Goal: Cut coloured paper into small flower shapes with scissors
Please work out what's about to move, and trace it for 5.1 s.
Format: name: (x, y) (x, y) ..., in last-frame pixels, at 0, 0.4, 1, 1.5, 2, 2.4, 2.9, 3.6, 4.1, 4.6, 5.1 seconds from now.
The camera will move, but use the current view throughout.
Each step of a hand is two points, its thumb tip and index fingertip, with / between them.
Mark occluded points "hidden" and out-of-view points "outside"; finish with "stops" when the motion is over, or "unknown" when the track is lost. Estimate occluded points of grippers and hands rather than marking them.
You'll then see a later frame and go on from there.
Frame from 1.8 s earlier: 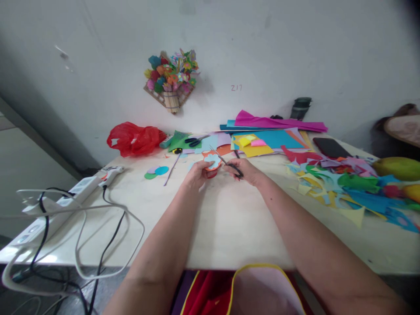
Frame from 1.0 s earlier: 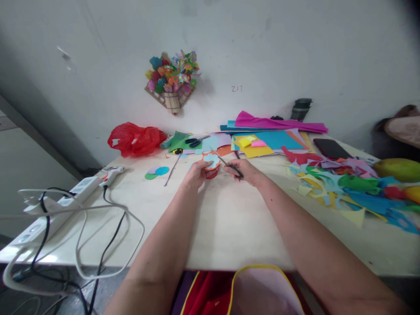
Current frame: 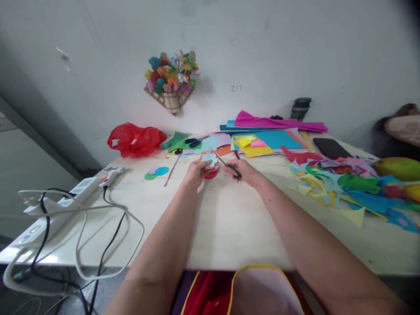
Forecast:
left hand: (212, 162)/(211, 158) (213, 163)/(212, 162) (216, 165)/(213, 166) stops

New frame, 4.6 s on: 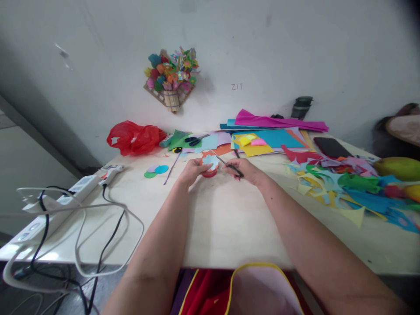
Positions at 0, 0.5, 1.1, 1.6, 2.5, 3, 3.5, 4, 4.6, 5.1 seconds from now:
black-handled scissors: (229, 165) (229, 165) (228, 166) (228, 165) (228, 167) (230, 168) (238, 162) (237, 170) (240, 176) (240, 176)
light blue and orange paper flower: (210, 162) (210, 162) (210, 162) (209, 162) (208, 163) (209, 165) (209, 163) (216, 167) (219, 168) (225, 173)
left hand: (214, 166)/(212, 166) (214, 166)/(212, 166) (214, 165)/(211, 167) (212, 165)/(211, 165) (210, 167)/(209, 165) (210, 169)/(211, 167) (212, 166)/(209, 165) (221, 172)/(216, 169) (223, 173)/(220, 169) (228, 179)/(229, 169)
right hand: (221, 171)/(224, 170) (221, 170)/(224, 170) (221, 171)/(224, 170) (221, 171)/(223, 170) (221, 172)/(223, 172) (223, 174)/(224, 173) (233, 168)/(239, 167) (237, 175)/(241, 168) (239, 166)/(234, 163) (226, 173)/(230, 173)

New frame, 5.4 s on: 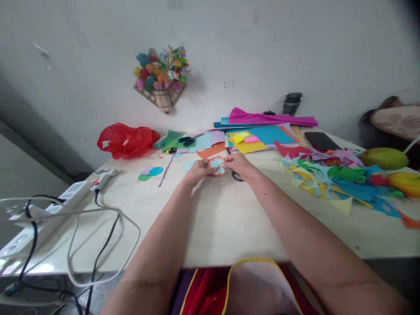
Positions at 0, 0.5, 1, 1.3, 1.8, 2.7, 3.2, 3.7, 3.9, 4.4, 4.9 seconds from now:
black-handled scissors: (235, 175) (235, 175) (235, 175) (230, 170) (229, 169) (229, 158) (224, 166) (220, 164) (219, 163) (218, 163) (221, 165)
light blue and orange paper flower: (217, 165) (217, 162) (212, 160) (206, 156) (200, 155) (195, 155) (195, 155) (201, 155) (201, 155) (202, 155) (194, 155)
left hand: (221, 170)/(218, 167) (221, 165)/(220, 163) (218, 160)/(217, 159) (211, 157)/(210, 155) (205, 155)/(204, 153) (200, 154)/(199, 153) (199, 154)/(197, 153) (204, 156)/(203, 154) (205, 156)/(203, 154) (205, 156)/(204, 154) (198, 155)/(195, 154)
right hand: (219, 166)/(223, 166) (215, 160)/(222, 163) (228, 159)/(228, 160) (238, 174)/(235, 169) (240, 171)/(235, 164) (225, 164)/(229, 164) (219, 170)/(227, 172) (213, 165)/(220, 170) (212, 165)/(218, 170) (211, 163)/(217, 170) (218, 165)/(220, 171)

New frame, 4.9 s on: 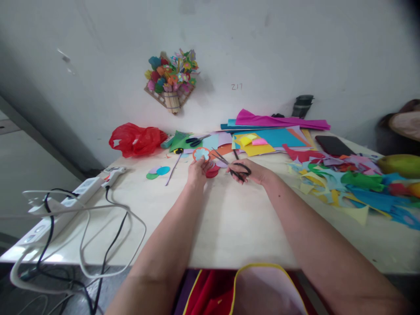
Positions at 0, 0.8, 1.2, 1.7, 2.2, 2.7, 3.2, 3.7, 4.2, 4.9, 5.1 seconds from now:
light blue and orange paper flower: (201, 156) (209, 157) (210, 157) (211, 157) (211, 157) (209, 157) (204, 156) (201, 156) (204, 157) (210, 158) (210, 158)
left hand: (205, 156)/(202, 154) (214, 157)/(211, 156) (214, 157)/(212, 157) (214, 157)/(212, 158) (215, 158)/(212, 157) (214, 157)/(211, 155) (207, 158)/(205, 157) (205, 157)/(202, 157) (208, 157)/(204, 156) (215, 157)/(213, 158) (214, 158)/(213, 158)
right hand: (226, 166)/(228, 173) (218, 163)/(221, 171) (217, 164)/(221, 170) (216, 165)/(222, 170) (217, 167)/(221, 170) (218, 164)/(224, 168) (221, 166)/(225, 173) (223, 168)/(226, 175) (221, 167)/(225, 175) (216, 165)/(221, 171) (216, 165)/(221, 171)

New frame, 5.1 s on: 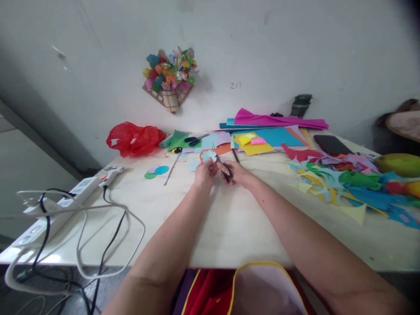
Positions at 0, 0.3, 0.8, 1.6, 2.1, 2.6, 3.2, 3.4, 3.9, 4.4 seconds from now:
right hand: (214, 164)/(220, 170) (214, 164)/(219, 170) (213, 166)/(219, 170) (215, 168)/(220, 170) (216, 167)/(221, 170) (218, 170)/(223, 170) (220, 169)/(224, 170) (220, 169)/(226, 171) stops

